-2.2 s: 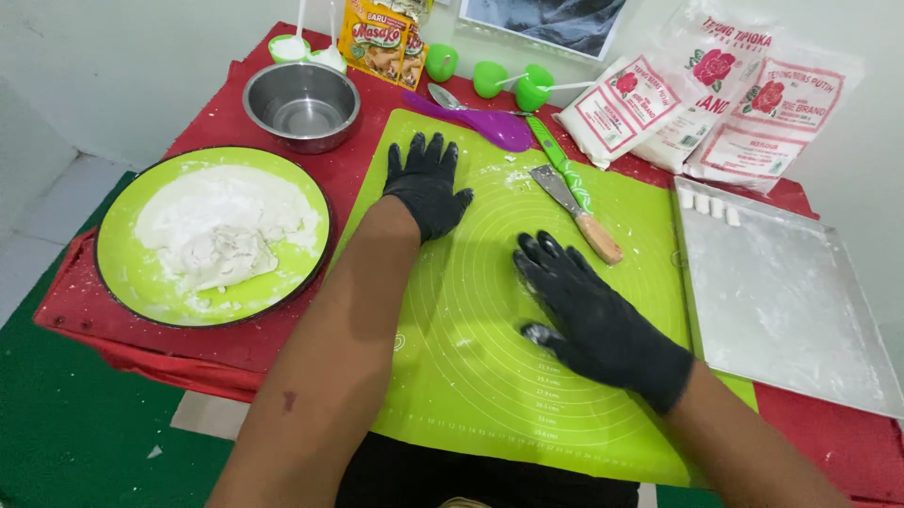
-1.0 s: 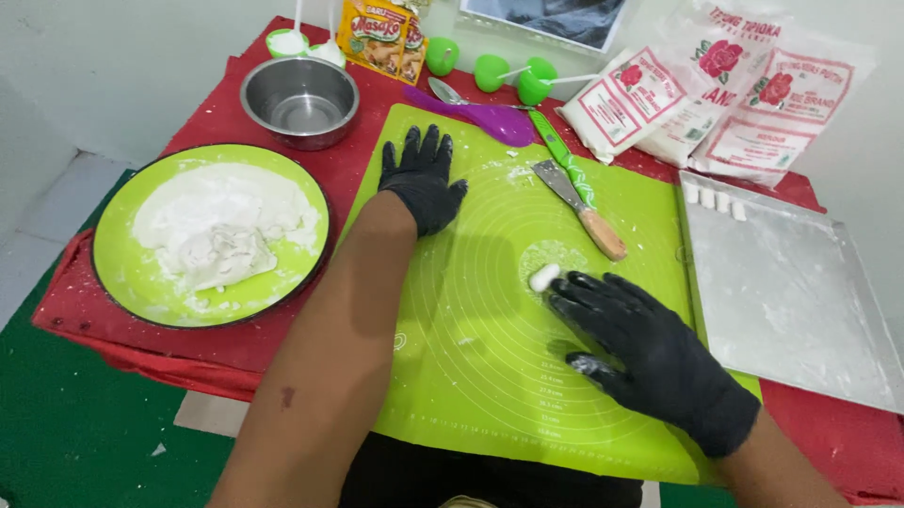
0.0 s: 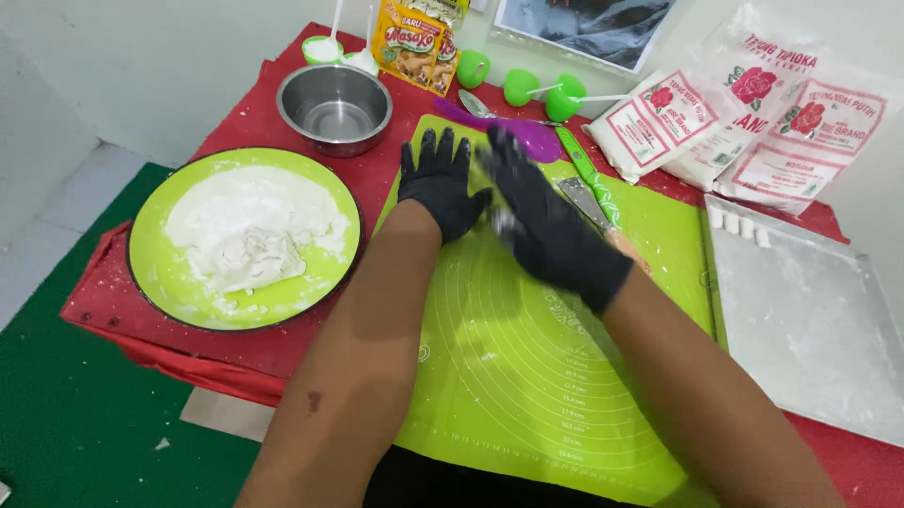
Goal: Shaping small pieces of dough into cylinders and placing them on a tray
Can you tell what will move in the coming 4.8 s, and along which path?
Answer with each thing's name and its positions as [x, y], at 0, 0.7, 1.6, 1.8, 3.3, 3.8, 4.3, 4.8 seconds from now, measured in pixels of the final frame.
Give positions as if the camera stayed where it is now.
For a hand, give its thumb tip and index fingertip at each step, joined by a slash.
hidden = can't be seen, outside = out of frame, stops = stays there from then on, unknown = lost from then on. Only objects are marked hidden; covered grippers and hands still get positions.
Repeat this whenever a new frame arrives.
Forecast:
small white dough roll: hidden [587, 305] hidden hidden hidden [580, 309] [518, 238] hidden
left hand: [489, 192]/[468, 140] [508, 205]/[466, 140] [472, 176]/[465, 139] stops
right hand: [490, 216]/[481, 155] [601, 364]/[602, 295] [489, 215]/[484, 158] [536, 340]/[531, 267] [525, 322]/[520, 249] [587, 371]/[592, 294] [474, 159]/[470, 115] [518, 319]/[515, 247]

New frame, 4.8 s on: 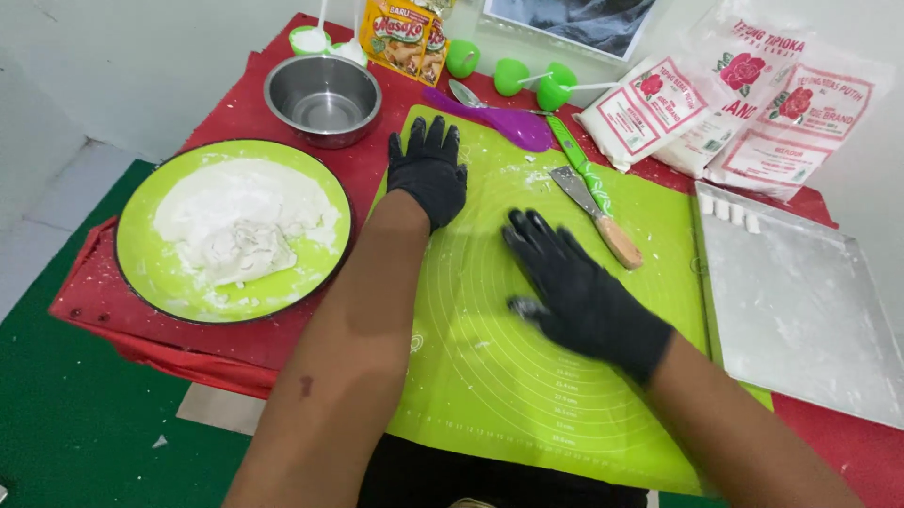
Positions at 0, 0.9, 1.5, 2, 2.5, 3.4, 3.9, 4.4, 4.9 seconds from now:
small white dough roll: hidden hidden hidden [570, 285] [565, 281] [555, 275] [529, 245] [508, 220] [529, 252]
right hand: [508, 307]/[503, 234] [466, 177]/[460, 131] [507, 304]/[500, 233] [588, 349]/[598, 274] [457, 181]/[462, 124] [560, 369]/[549, 297] [500, 284]/[502, 212] [474, 127]/[473, 71] [525, 342]/[519, 266]

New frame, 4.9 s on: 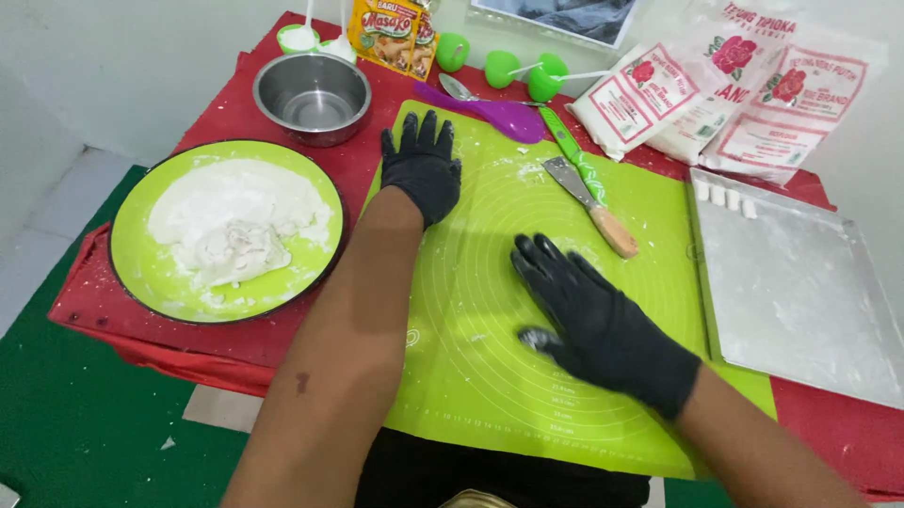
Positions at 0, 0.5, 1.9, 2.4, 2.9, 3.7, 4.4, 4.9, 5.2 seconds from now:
small white dough roll: [520, 247] [545, 286] [553, 279] [521, 251] [497, 231] [543, 282] [496, 233] [545, 248] [544, 279]
left hand: [458, 163]/[450, 126] [457, 162]/[449, 125] [455, 162]/[449, 125] [459, 164]/[452, 121] [460, 163]/[453, 124] [456, 158]/[448, 121] [417, 47]/[421, 9] [445, 70]/[447, 41] [451, 73]/[455, 44]
right hand: [518, 337]/[510, 261] [536, 336]/[538, 257] [571, 385]/[561, 308] [453, 244]/[450, 173] [461, 188]/[455, 133] [542, 341]/[547, 253] [437, 141]/[444, 93] [504, 342]/[499, 261] [566, 377]/[558, 297]

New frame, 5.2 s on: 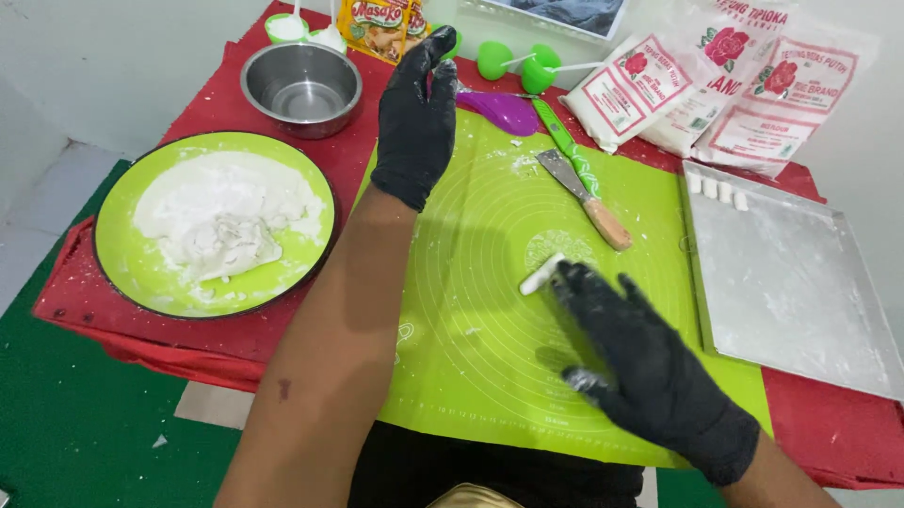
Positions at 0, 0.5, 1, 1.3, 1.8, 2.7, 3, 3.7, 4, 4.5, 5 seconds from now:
small white dough roll: [541, 274] [517, 245] [497, 221] [482, 235] [529, 270] [494, 229] hidden hidden hidden [491, 221] [502, 218]
left hand: [445, 65]/[449, 36] [446, 68]/[452, 38] [426, 42]/[434, 12] [438, 52]/[448, 22] [444, 56]/[452, 25] [437, 51]/[446, 15] [438, 48]/[451, 16] [442, 53]/[451, 21] [433, 46]/[443, 14] [437, 39]/[443, 7] [484, 130]/[486, 104]
right hand: [564, 372]/[555, 291] [463, 267]/[455, 200] [460, 141]/[446, 82] [477, 273]/[463, 205] [566, 341]/[557, 262] [435, 158]/[418, 108] [442, 279]/[445, 205] [474, 303]/[470, 221] [416, 217]/[402, 170] [461, 158]/[453, 106] [538, 226]/[530, 172]

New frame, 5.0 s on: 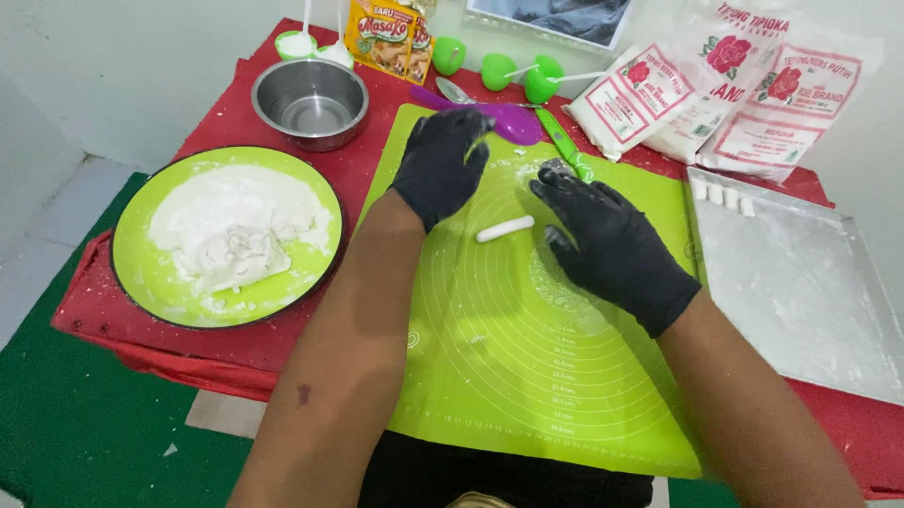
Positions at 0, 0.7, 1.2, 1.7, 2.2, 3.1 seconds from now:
metal scraper with wooden handle: [559, 169] [596, 205] [654, 154] [643, 187] [632, 169] [585, 175]
left hand: [488, 141]/[490, 116] [487, 183]/[480, 142] stops
right hand: [541, 235]/[533, 183] [603, 219]/[610, 203] [659, 166]/[682, 163] [635, 174]/[659, 169] [598, 187]/[616, 180] [557, 188]/[572, 182]

